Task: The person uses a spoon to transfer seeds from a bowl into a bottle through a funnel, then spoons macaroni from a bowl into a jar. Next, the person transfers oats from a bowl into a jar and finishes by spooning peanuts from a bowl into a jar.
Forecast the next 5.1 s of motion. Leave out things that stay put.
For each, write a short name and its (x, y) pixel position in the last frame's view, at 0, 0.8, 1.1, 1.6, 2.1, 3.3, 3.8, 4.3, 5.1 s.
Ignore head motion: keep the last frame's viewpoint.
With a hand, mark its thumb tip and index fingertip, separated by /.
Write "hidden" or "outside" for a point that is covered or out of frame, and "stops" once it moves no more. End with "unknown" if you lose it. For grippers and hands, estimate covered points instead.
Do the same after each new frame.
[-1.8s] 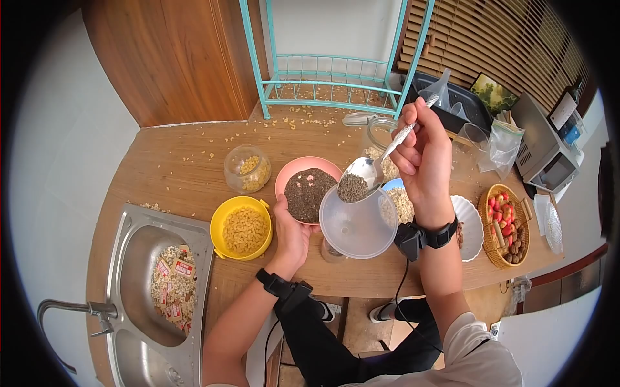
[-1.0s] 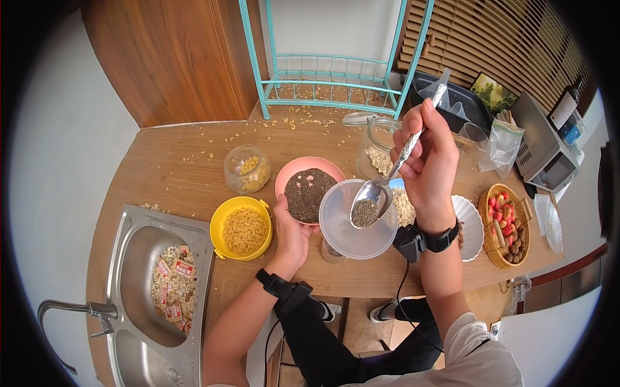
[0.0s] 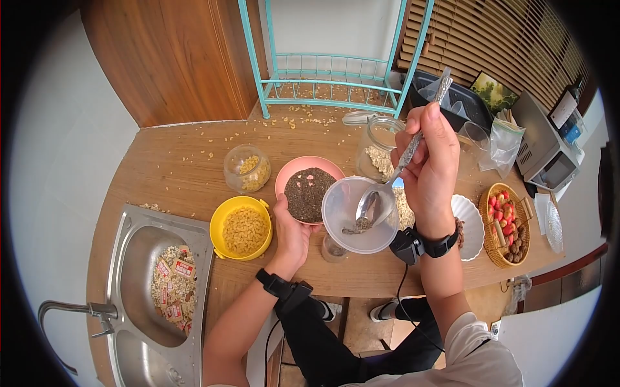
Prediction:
metal spoon: (399, 167) (408, 166) (415, 159) (404, 117) (358, 134) (344, 163) (340, 164) (341, 160) (340, 157)
right hand: (436, 104)/(409, 129) (463, 127)/(423, 132) (475, 116)/(440, 118) (461, 104)/(444, 102) (377, 113)/(377, 117) (347, 140)/(357, 154) (343, 142)/(349, 156) (347, 138)/(346, 153) (351, 131)/(347, 148)

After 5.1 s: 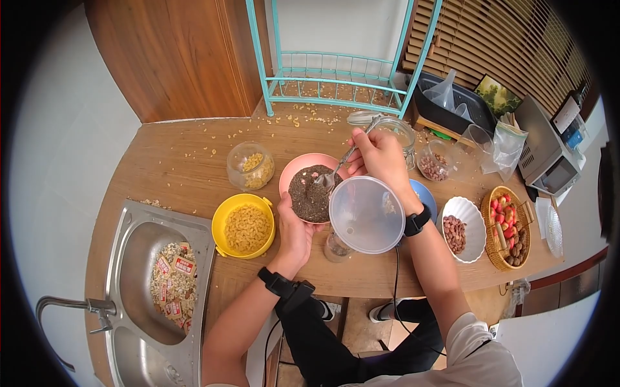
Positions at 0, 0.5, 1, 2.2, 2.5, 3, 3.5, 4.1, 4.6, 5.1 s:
metal spoon: (346, 157) (338, 166) (339, 160) (342, 159) (344, 158) (343, 156) (346, 155) (363, 143) (386, 140) (393, 151)
right hand: (357, 130)/(352, 148) (345, 142)/(349, 161) (358, 132)/(350, 146) (367, 129)/(363, 140) (368, 128)/(364, 139) (365, 130)/(363, 140) (368, 128)/(364, 139) (396, 113)/(392, 125) (429, 105)/(427, 120) (434, 106)/(430, 123)

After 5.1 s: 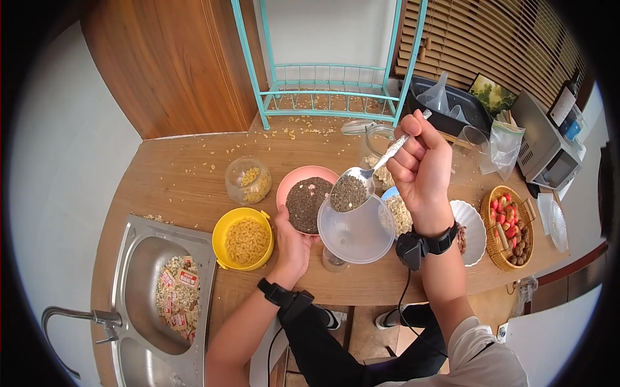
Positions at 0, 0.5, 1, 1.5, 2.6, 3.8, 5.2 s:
metal spoon: (382, 161) (382, 164) (384, 166) (384, 167) (404, 179) (329, 162) (346, 160)
right hand: (421, 112)/(417, 130) (421, 112)/(420, 135) (428, 111)/(423, 139) (429, 113)/(420, 144) (475, 137)/(449, 170) (344, 138)/(333, 157) (376, 125)/(371, 140)

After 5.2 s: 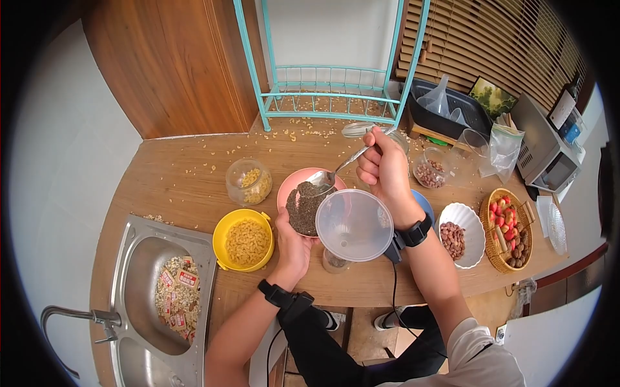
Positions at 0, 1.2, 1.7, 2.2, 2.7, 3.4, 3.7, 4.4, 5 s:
metal spoon: (347, 163) (378, 161) (386, 169) (390, 170) (397, 174) (395, 152) (357, 144) (334, 180) (328, 184)
right hand: (377, 128)/(372, 143) (423, 116)/(422, 139) (432, 114)/(424, 145) (444, 117)/(427, 151) (462, 125)/(439, 161) (463, 122)/(440, 141) (406, 113)/(387, 132) (347, 140)/(341, 166) (337, 152)/(333, 176)

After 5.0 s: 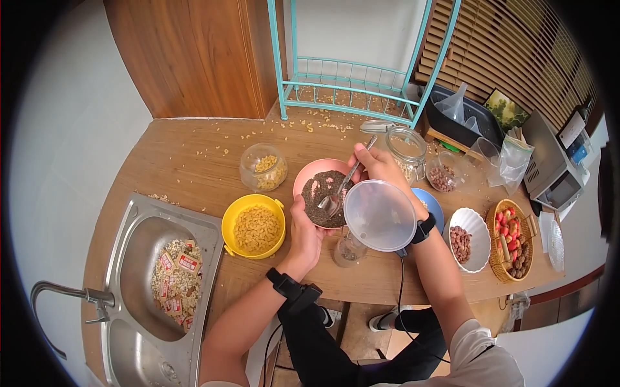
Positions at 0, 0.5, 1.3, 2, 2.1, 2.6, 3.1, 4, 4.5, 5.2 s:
metal spoon: (348, 176) (346, 174) (354, 169) (350, 173) (349, 172) (351, 168) (350, 169) (367, 152) (397, 145) (417, 158)
right hand: (360, 144)/(353, 168) (355, 148)/(350, 167) (367, 138)/(360, 158) (364, 142)/(354, 162) (367, 140)/(356, 158) (371, 138)/(360, 155) (371, 138)/(359, 154) (399, 126)/(385, 138) (435, 117)/(421, 127) (455, 113)/(433, 137)

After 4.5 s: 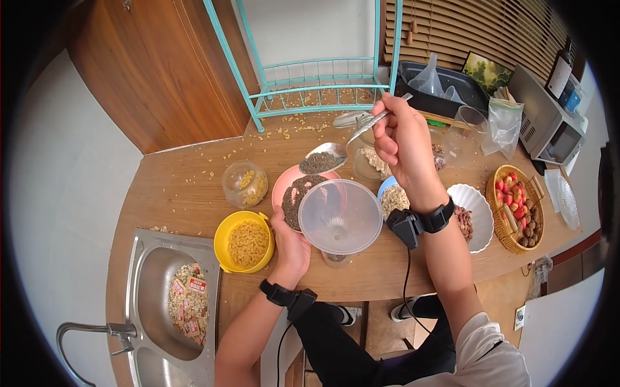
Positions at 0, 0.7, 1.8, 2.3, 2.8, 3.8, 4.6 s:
metal spoon: (355, 136) (373, 147) (384, 147) (330, 151) (327, 166) (328, 164) (325, 160)
right hand: (390, 97)/(376, 111) (407, 87)/(385, 120) (455, 96)/(417, 119) (347, 115)/(337, 139) (327, 135)/(329, 160) (342, 126)/(334, 148) (345, 127)/(335, 144)

